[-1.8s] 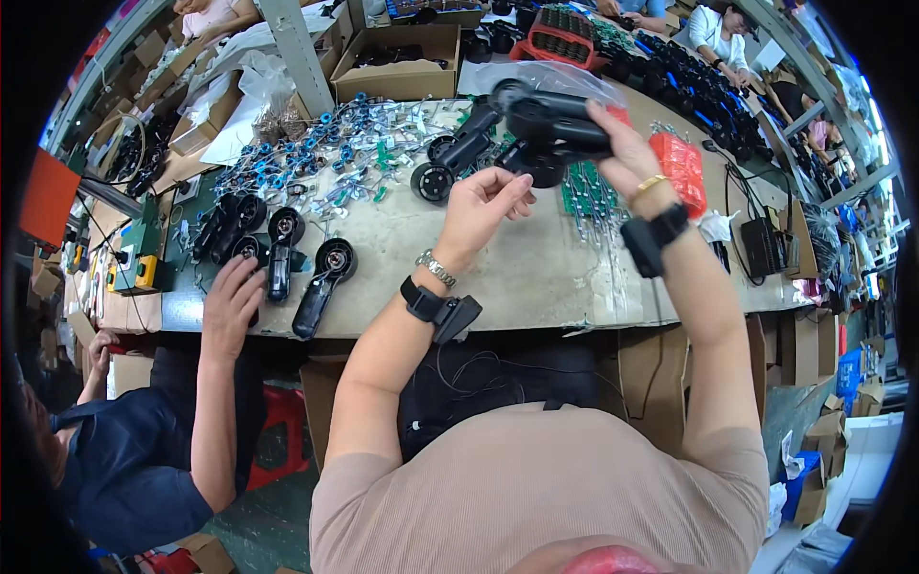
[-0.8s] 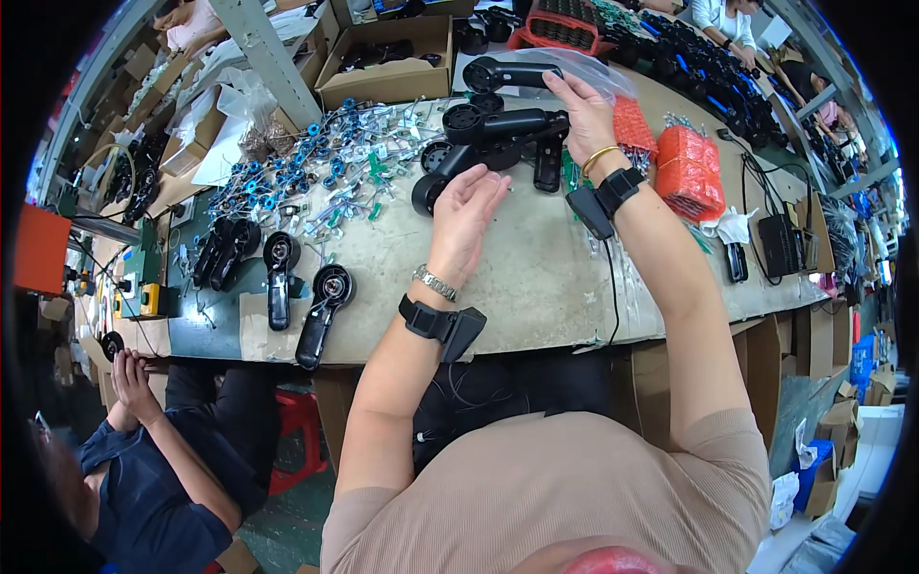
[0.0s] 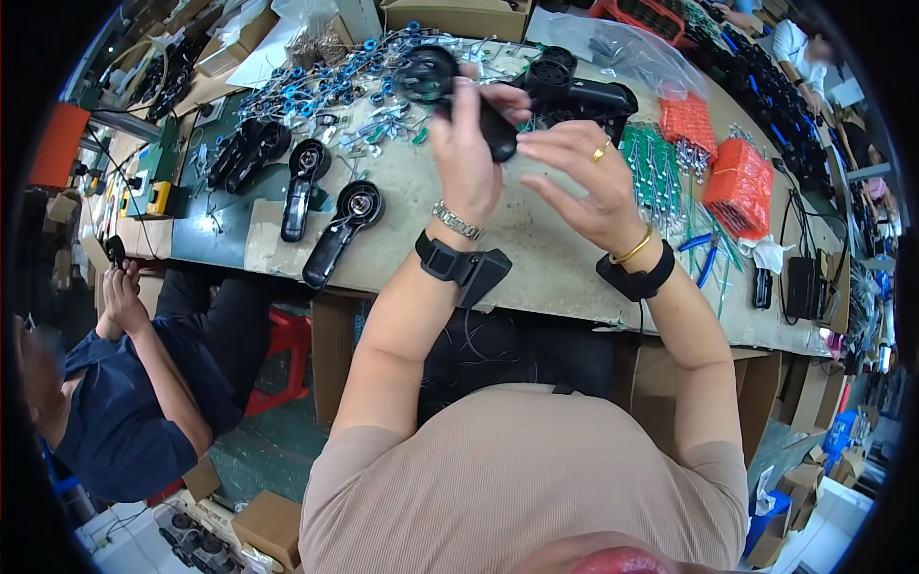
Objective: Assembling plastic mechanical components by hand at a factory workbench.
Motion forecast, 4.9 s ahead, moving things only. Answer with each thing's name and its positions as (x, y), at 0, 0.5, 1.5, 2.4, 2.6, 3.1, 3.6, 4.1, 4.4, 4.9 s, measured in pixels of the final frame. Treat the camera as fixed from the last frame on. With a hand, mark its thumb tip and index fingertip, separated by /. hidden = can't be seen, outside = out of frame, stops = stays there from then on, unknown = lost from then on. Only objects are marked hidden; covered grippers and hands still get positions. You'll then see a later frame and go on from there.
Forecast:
black plastic fan housing: (457, 98) (345, 135) (517, 126) (580, 180) (599, 206) (587, 151) (549, 135) (540, 131) (542, 131) (534, 130)
small wired circuit board with white connector: hidden hidden (587, 146) (647, 132) (625, 146) (635, 136) (630, 144) (618, 152) (608, 153) (584, 170)
left hand: (457, 80)/(481, 74) (344, 110)/(343, 85) (555, 133)/(558, 130) (606, 204)/(600, 198) (606, 243)/(606, 227) (579, 160)/(587, 142) (564, 136)/(576, 123) (558, 139)/(560, 117) (557, 138)/(565, 125) (559, 152)/(561, 136)
right hand: (537, 171)/(529, 153) (434, 141)/(432, 137) (618, 153)/(604, 138) (669, 149)/(663, 134) (653, 152)/(642, 137) (656, 151)/(650, 137) (648, 168)/(649, 148) (631, 170)/(637, 154) (625, 172)/(630, 158) (601, 195)/(605, 180)

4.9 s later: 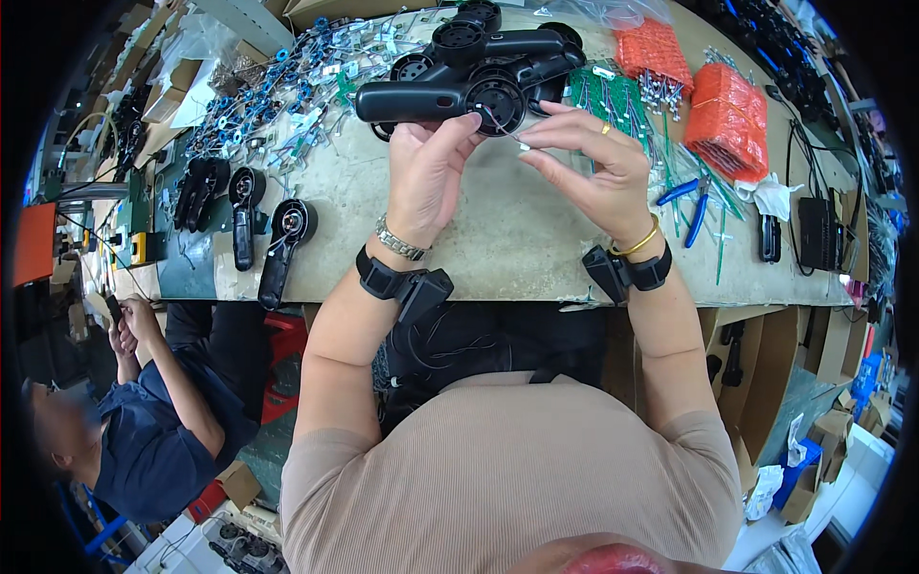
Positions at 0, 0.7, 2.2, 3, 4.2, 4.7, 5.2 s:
black plastic fan housing: (439, 102) (437, 106) (476, 112) (520, 158) (519, 140) (523, 139) (532, 126)
small wired circuit board with white connector: (505, 133) (494, 148) (528, 124) (517, 128) (530, 129) (530, 132) (542, 117)
left hand: (473, 119)/(475, 99) (471, 120)/(463, 103) (516, 146)/(503, 110) (515, 138)/(519, 114) (514, 150)/(515, 139) (460, 111)/(458, 100) (362, 103)/(361, 96)
right hand: (532, 158)/(530, 141) (522, 169)/(519, 153) (540, 130)/(536, 117) (551, 115)/(553, 90) (550, 117)/(555, 85) (561, 111)/(563, 81) (578, 98)/(580, 75)

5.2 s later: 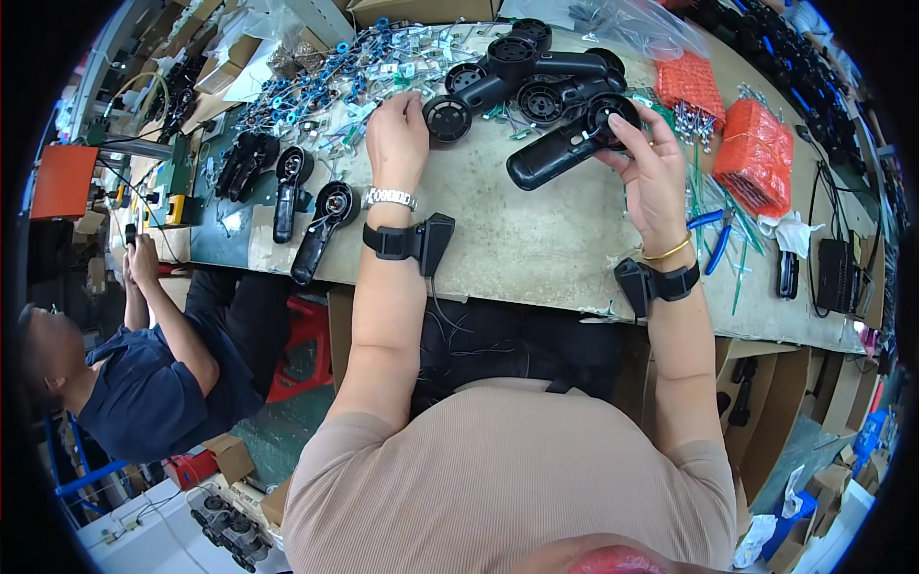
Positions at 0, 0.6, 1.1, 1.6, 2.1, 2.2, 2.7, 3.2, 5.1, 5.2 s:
black plastic fan housing: (572, 143) (570, 143) (568, 142) (567, 139) (561, 146) (557, 151) (557, 164) (560, 170) (512, 143) (487, 146)
small wired circuit board with white connector: (582, 136) (576, 137) (572, 137) (572, 135) (564, 142) (559, 149) (564, 158) (568, 169) (524, 146) (498, 147)
small round motor coil: hidden hidden (342, 50) (432, 44) (530, 88) (551, 107) (567, 129) (567, 135) (529, 98) (501, 96)
tiny green circuit board with wire lead: hidden hidden hidden (464, 105) (536, 198) stops
left hand: (415, 103)/(415, 96) (342, 73)/(338, 73) (347, 71)/(341, 66) (429, 44)/(424, 31) (528, 99)/(522, 73) (551, 116)/(547, 91) (563, 140)/(575, 122) (570, 148)/(581, 118) (526, 109)/(513, 72) (490, 104)/(476, 67)

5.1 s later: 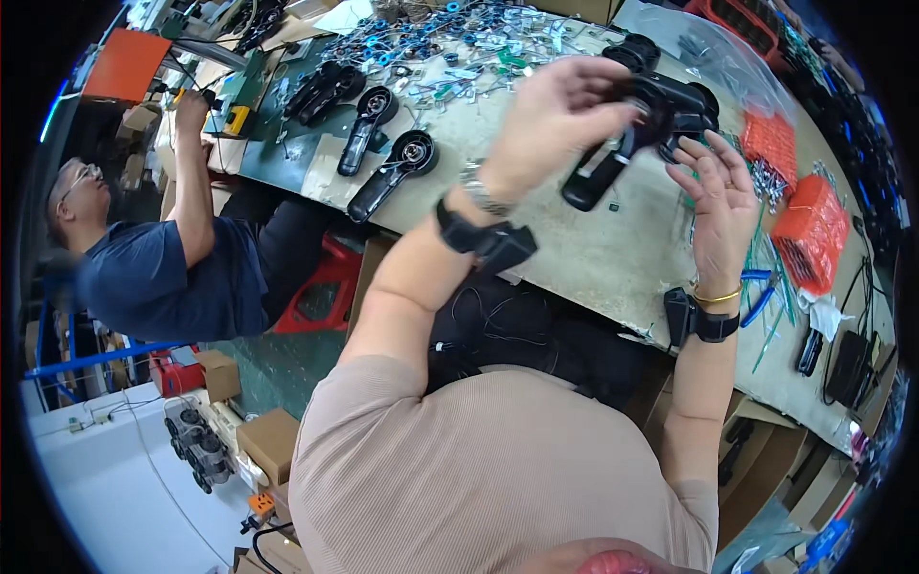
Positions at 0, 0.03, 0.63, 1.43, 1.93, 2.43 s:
black plastic fan housing: (615, 146) (591, 141) (331, 149) stops
small wired circuit board with white connector: (622, 152) (598, 145) hidden hidden hidden hidden
small round motor coil: (639, 110) (614, 99) (335, 125) hidden hidden hidden
tiny green circuit board with wire lead: (615, 202) (615, 202) (615, 202) (615, 202) (614, 201) (637, 167)
left hand: (635, 119)/(629, 81) (604, 103)/(596, 64) (326, 121)/(329, 117) (599, 192)/(614, 182) (600, 189)/(602, 183) (618, 170)/(618, 157)
right hand: (698, 161)/(700, 133) (704, 161)/(704, 134) (702, 163)/(692, 142) (677, 164)/(665, 148) (655, 174)/(645, 161) (653, 173)/(645, 158)

